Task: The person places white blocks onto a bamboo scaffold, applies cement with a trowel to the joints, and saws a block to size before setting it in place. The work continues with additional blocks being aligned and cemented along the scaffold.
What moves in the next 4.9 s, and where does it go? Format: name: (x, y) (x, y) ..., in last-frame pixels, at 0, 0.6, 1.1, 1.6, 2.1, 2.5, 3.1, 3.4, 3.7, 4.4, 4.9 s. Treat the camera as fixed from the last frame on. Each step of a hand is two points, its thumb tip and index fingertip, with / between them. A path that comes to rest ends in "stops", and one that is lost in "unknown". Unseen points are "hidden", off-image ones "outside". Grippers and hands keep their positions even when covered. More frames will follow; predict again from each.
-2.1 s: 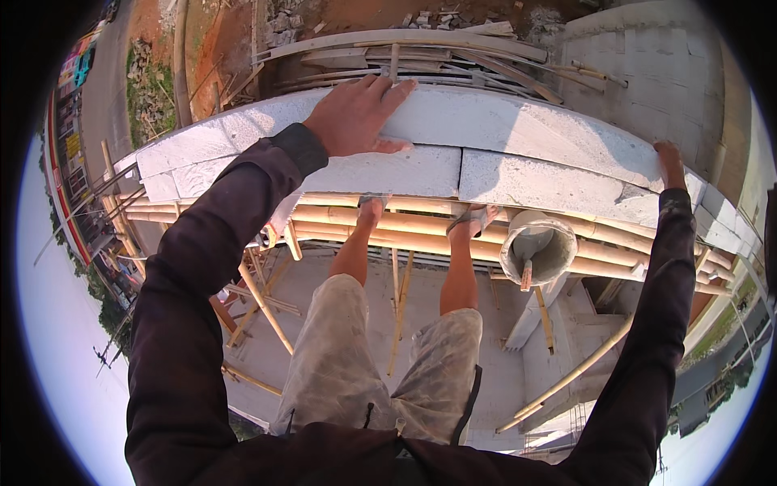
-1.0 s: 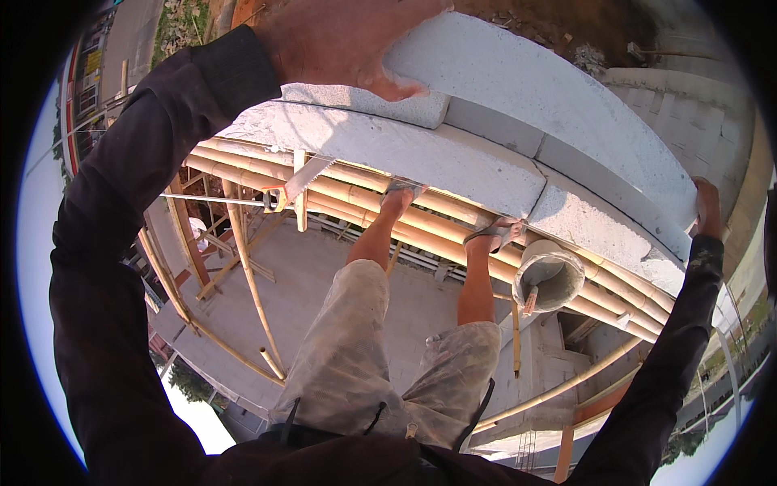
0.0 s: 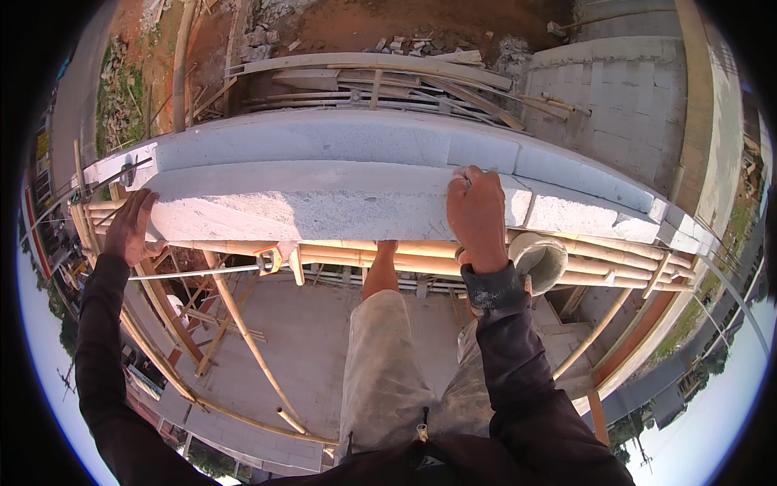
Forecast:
long white concrete block: (310, 202) (331, 194) (323, 180) (276, 163) (271, 164) (301, 193) (318, 200) (319, 198) (316, 195) (309, 199) (305, 196)
metal trowel: (529, 273) (529, 273) (515, 263) (527, 264) (517, 279) (567, 275) (475, 141) (511, 150) (548, 157) (619, 193) (625, 193)
left hand: (152, 241)/(151, 191) (288, 249)/(275, 176) (293, 223)/(312, 145) (242, 211)/(247, 141) (237, 207)/(236, 149) (275, 219)/(269, 167) (300, 218)/(302, 174) (299, 222)/(301, 174) (296, 219)/(295, 171) (274, 213)/(273, 168) (270, 219)/(271, 169)
right hand: (458, 179)/(461, 174) (520, 267)/(519, 264) (513, 274)/(516, 276) (519, 273)/(525, 276) (510, 295)/(513, 296) (569, 299)/(572, 295) (514, 159)/(510, 151) (546, 179)/(548, 171) (582, 187)/(581, 180) (639, 222)/(640, 214) (644, 224)/(645, 218)

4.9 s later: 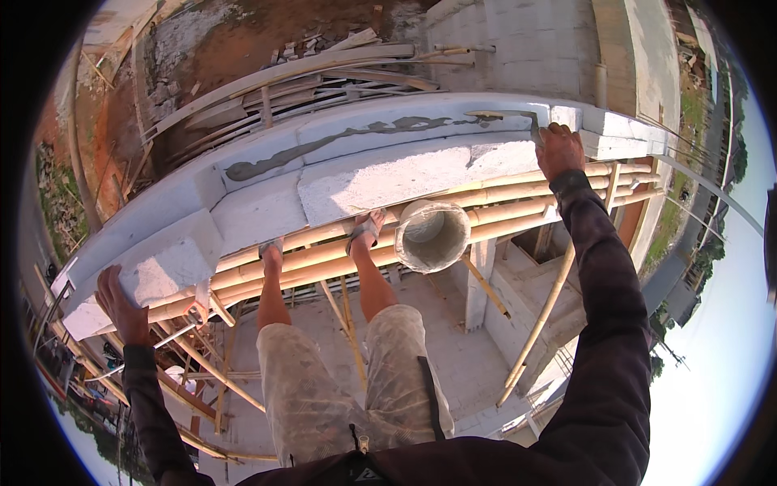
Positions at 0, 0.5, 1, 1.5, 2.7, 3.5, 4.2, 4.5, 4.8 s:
long white concrete block: (152, 270) (148, 273) (148, 272) (154, 259) (142, 259) (144, 261) (279, 156) (369, 106) (401, 76)
metal trowel: (500, 115) (407, 117) (262, 152) (373, 218) (428, 260) (352, 210) (509, 313) (565, 327) (537, 237)
left hand: (139, 297)/(115, 265) (143, 295)/(120, 264) (146, 298)/(119, 260) (126, 311)/(101, 264) (116, 309)/(90, 273) (108, 370)/(77, 312) (248, 24)/(271, 31) outside/(310, 10) (301, 10)/(321, 24)
right hand: (541, 144)/(540, 136) (463, 141)/(460, 133) (317, 154)/(317, 150) (376, 279)/(389, 270) (423, 295)/(427, 299) (365, 269)/(381, 273) (473, 397)/(461, 377) (489, 382)/(501, 361) (444, 264)/(475, 258)

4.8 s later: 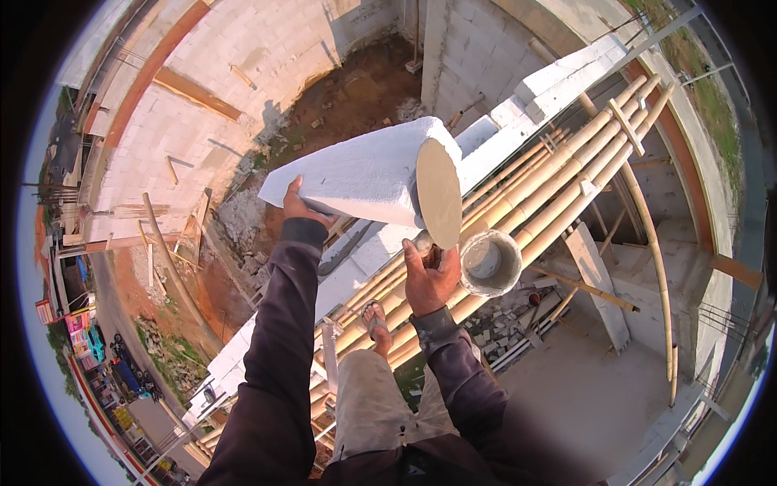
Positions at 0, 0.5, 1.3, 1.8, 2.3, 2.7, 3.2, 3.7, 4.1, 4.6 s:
long white concrete block: (364, 174) (342, 191) (362, 214) (371, 200) (341, 188) (284, 189) (336, 192) (388, 160) (376, 196) (378, 209)
metal trowel: (438, 197) (494, 267) (499, 270) (457, 238) (499, 271) (492, 264) (491, 275) stops
left hand: (297, 173)/(313, 173) (281, 188)/(300, 185) (302, 194)/(312, 194) (313, 193)/(326, 191) (280, 177)/(287, 178) (241, 133)/(217, 127) (337, 161)/(305, 129) (378, 194)/(361, 153) (352, 237)/(340, 201) (355, 250)/(343, 220)
right hand: (408, 244)/(427, 233) (490, 295)/(496, 292) (496, 315)/(489, 317) (428, 282)/(442, 279) (482, 298)/(489, 299) (489, 279)/(494, 274) (392, 137)/(372, 108) (414, 152)/(379, 132) (424, 171)/(394, 150) (421, 184)/(396, 171)

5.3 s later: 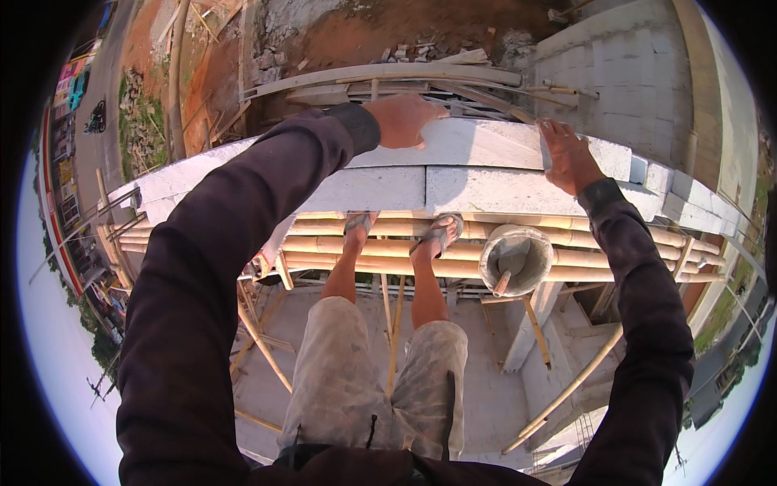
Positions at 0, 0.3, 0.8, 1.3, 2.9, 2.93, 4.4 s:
long white concrete block: (492, 143) (468, 144) (481, 145) (472, 147) (507, 154) (506, 153) (527, 162)
left hand: (421, 152)/(443, 111) (409, 150)/(402, 111) (397, 146)/(382, 117) (398, 137)/(389, 125) (490, 153)/(478, 121) (489, 152)/(478, 121) (497, 164)/(521, 120)
right hand: (556, 167)/(541, 120) (579, 136)/(591, 114) (621, 150)/(614, 139) (624, 154)/(613, 137) (623, 130)/(626, 137) (621, 126)/(623, 132) (400, 283)/(400, 280)

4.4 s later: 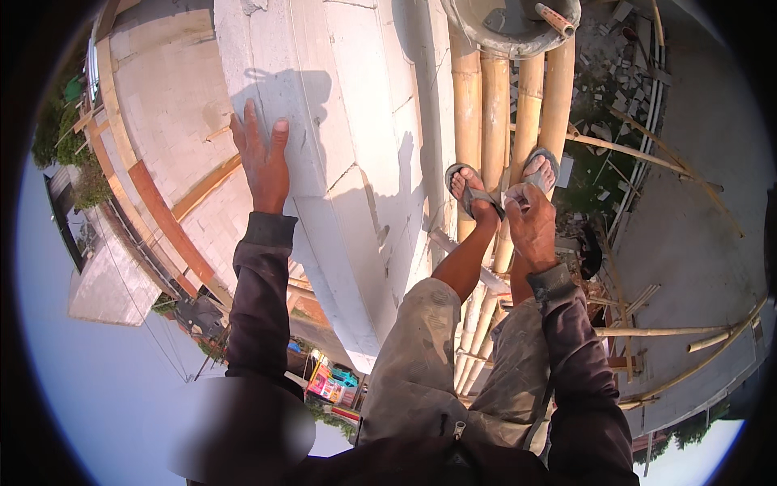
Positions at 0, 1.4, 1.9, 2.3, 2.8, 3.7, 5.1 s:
metal trowel: (540, 15) (540, 15) (540, 15) (540, 15) (535, 88) (523, 84) (503, 96)
mortar bucket: (512, 18) hidden (515, 73) (518, 79) stops
left hand: (284, 120)/(249, 103) (267, 168)/(240, 140) (277, 164)/(247, 144) (293, 154)/(258, 138) outside outside (265, 2)/outside

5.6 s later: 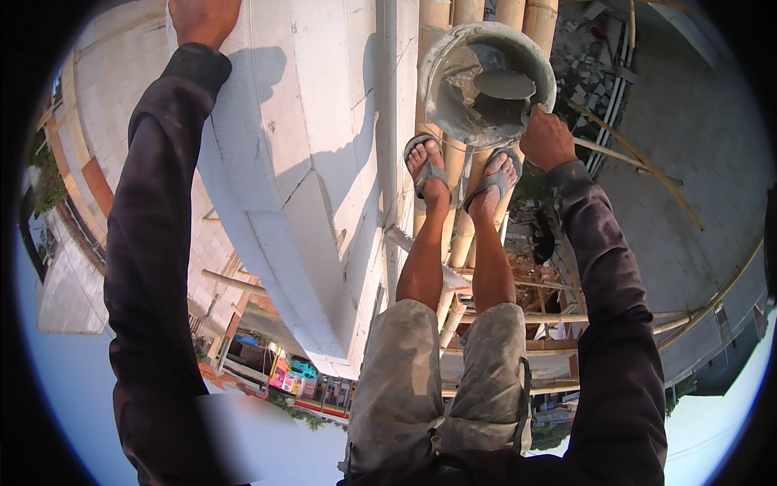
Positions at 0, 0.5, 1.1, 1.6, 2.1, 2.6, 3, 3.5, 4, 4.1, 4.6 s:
metal trowel: (506, 86) (512, 98) (488, 124) (470, 104) (506, 103) (365, 154) (319, 174) (327, 152) (313, 173) (318, 165) (535, 82)
mortar bucket: (488, 84) (487, 84) (496, 105) (492, 107) (487, 98) (482, 91) stops
left hand: outside (427, 55)/(417, 29) (445, 103)/(434, 94) (435, 118)/(431, 109) (427, 103)/(415, 92) (259, 205)/(245, 184) (258, 180)/(230, 155) (260, 178)/(235, 152) (262, 179)/(235, 152) (258, 181)/(227, 157) (428, 110)/(415, 101)
right hand: (529, 129)/(536, 117) (560, 114)/(560, 107) (514, 160)/(517, 149) (478, 150)/(487, 147) (489, 154)/(501, 157) (412, 203)/(415, 174) (356, 236)/(360, 216) (370, 210)/(378, 188) (357, 244)/(367, 219) (378, 240)/(387, 210) (595, 104)/(584, 83)

